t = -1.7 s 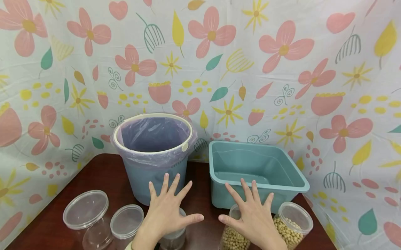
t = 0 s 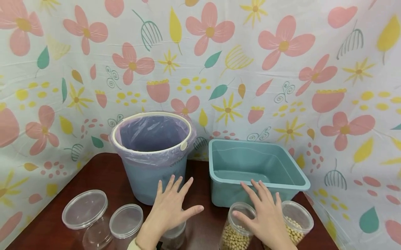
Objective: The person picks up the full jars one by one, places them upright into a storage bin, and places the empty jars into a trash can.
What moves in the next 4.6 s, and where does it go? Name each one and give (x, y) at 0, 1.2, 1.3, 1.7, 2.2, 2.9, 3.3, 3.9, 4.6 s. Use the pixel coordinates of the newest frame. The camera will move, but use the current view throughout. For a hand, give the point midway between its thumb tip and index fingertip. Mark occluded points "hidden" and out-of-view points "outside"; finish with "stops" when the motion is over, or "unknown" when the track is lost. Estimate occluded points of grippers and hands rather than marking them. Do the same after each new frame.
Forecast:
left hand: (204, 192) (209, 185) (211, 184) (215, 181) (219, 176) (221, 171) (220, 169) stops
right hand: (242, 196) (252, 198) (253, 198) (258, 201) (265, 202) (270, 207) (271, 207) (283, 206) (292, 204)

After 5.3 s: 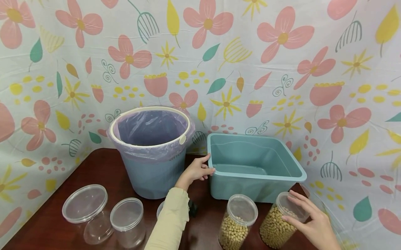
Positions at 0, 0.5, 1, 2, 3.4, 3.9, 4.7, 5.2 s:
clear lidded jar of soybeans: (282, 221) (282, 221) (278, 218) (281, 204) (286, 173) (284, 158) (276, 140) (272, 141)
right hand: (290, 206) (292, 207) (293, 205) (304, 189) (308, 152) (308, 136) (298, 122) (291, 127)

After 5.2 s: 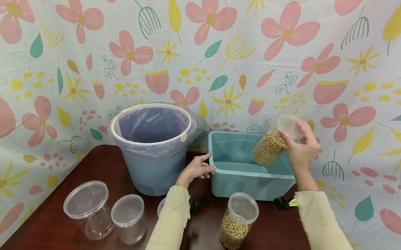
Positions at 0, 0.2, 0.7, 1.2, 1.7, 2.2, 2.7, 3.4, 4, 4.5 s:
clear lidded jar of soybeans: (277, 141) (274, 146) (272, 155) (272, 158) (272, 160) (270, 163) (272, 166) stops
right hand: (294, 125) (291, 131) (285, 139) (283, 146) (281, 150) (277, 155) (280, 158) (284, 158) (278, 167) (270, 179)

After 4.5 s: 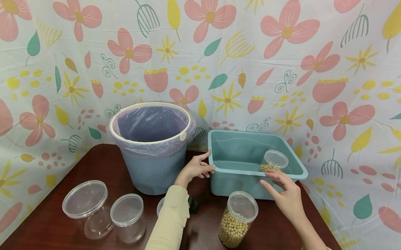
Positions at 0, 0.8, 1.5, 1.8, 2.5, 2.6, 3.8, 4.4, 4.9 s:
clear lidded jar of soybeans: (237, 219) (237, 219) (237, 219) (237, 219) (244, 213) (246, 211) (267, 183) (269, 168) (271, 154)
right hand: (269, 178) (252, 198) (249, 209) (248, 209) (257, 199) (260, 197) (285, 163) (287, 145) (290, 130)

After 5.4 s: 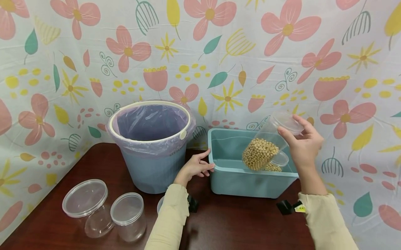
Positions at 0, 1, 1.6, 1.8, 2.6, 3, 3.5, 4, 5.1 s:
clear lidded jar of soybeans: (270, 142) (257, 147) (254, 157) (253, 158) (250, 161) stops
right hand: (293, 121) (272, 133) (264, 145) (263, 147) (257, 155) (255, 156) (255, 157) (255, 157) (253, 151)

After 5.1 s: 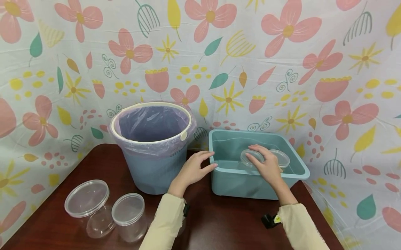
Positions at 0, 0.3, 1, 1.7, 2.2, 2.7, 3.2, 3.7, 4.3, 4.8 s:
left hand: (222, 159) (222, 164) (216, 183) (204, 197) (199, 206) (196, 212) (190, 214) (187, 214) (186, 214) (177, 210)
right hand: (254, 152) (250, 150) (234, 148) (219, 140) (210, 132) (203, 128) (194, 127) (190, 127) stops

